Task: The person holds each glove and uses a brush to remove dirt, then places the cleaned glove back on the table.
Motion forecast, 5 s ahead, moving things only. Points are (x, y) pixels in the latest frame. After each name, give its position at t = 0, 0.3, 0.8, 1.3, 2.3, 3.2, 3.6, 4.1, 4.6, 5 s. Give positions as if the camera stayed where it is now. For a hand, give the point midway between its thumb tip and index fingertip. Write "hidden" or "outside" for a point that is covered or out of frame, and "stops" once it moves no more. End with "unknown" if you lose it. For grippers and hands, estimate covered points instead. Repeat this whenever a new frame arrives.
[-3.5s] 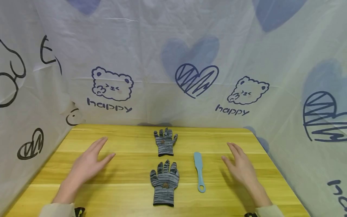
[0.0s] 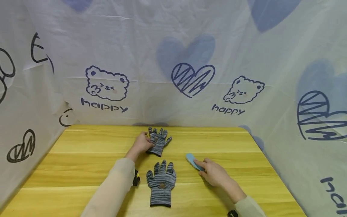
grey striped knit glove: (158, 142) (157, 141) (154, 142) (152, 141) (158, 135) stops
light blue brush: (197, 166) (197, 165) (196, 162) (195, 151) (180, 137) (168, 133) (168, 134) (167, 136) (168, 136) (170, 133)
left hand: (150, 137) (150, 139) (147, 140) (146, 138) (150, 133) (153, 133) (155, 134) (156, 132) (153, 132) (152, 132)
right hand: (194, 163) (194, 163) (194, 158) (193, 148) (179, 136) (168, 132) (167, 133) (167, 135) (168, 135) (170, 132)

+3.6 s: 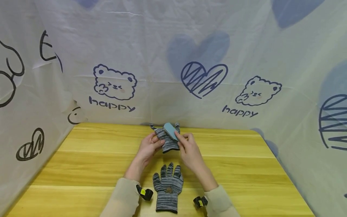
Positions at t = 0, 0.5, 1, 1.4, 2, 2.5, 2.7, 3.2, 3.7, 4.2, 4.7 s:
light blue brush: (176, 136) (175, 138) (176, 138) (178, 135) (179, 137) (181, 136) (182, 135) (179, 137) (182, 138) (185, 135) (181, 138)
right hand: (175, 135) (175, 137) (176, 137) (178, 134) (179, 136) (181, 135) (182, 134) (179, 136) (181, 136) (184, 134) (180, 136)

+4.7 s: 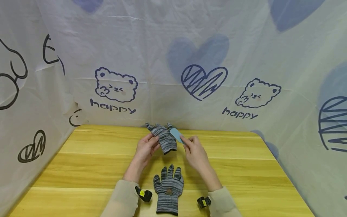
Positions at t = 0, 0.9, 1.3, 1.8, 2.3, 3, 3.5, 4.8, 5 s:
light blue brush: (182, 140) (183, 137) (181, 141) (189, 140) (179, 138) (177, 140) (183, 137) stops

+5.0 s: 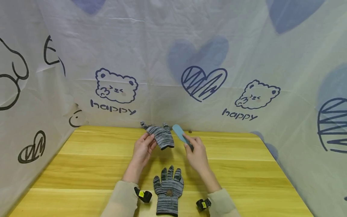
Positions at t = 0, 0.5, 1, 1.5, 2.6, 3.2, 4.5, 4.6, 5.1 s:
grey striped knit glove: (162, 136) (160, 135) (160, 135) (159, 134) (164, 135) (165, 134) (180, 130) (183, 130) (182, 137)
light blue brush: (183, 137) (174, 141) (174, 142) (177, 140) (182, 135) (177, 137) (193, 134) (194, 133) (191, 135)
left hand: (154, 132) (155, 131) (154, 132) (153, 131) (158, 131) (161, 132) (171, 136) (173, 138) (178, 142)
right hand: (182, 137) (173, 141) (173, 141) (177, 139) (173, 139) (170, 144) (189, 134) stops

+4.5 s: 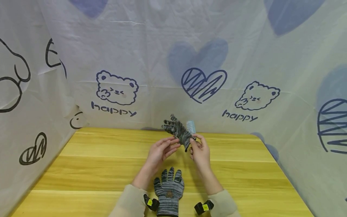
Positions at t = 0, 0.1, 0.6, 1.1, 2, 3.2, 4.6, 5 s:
grey striped knit glove: (180, 131) (183, 131) (182, 138) (174, 141) (169, 138) stops
light blue brush: (193, 135) (195, 134) (191, 136) (189, 138) (187, 137) (178, 141) (181, 138) (176, 141)
left hand: (171, 137) (173, 139) (178, 144) (171, 140) (163, 137) stops
right hand: (189, 135) (191, 135) (188, 136) (184, 139) (186, 134) (176, 140) (179, 138) (174, 141)

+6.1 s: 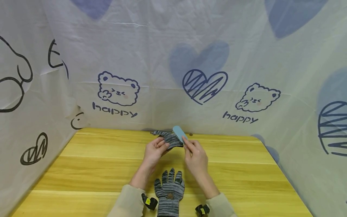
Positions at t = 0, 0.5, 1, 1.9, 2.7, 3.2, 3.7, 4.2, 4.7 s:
grey striped knit glove: (170, 139) (170, 138) (168, 138) (170, 138) (158, 136) (146, 147) (139, 156) (134, 160) (133, 160)
light blue brush: (184, 140) (184, 139) (177, 142) (184, 140) (198, 136) (198, 138) stops
left hand: (166, 139) (166, 139) (166, 139) (166, 139) (153, 136) (142, 144) (137, 154) (128, 164) (128, 154)
right hand: (182, 139) (183, 139) (176, 141) (183, 139) (195, 135) stops

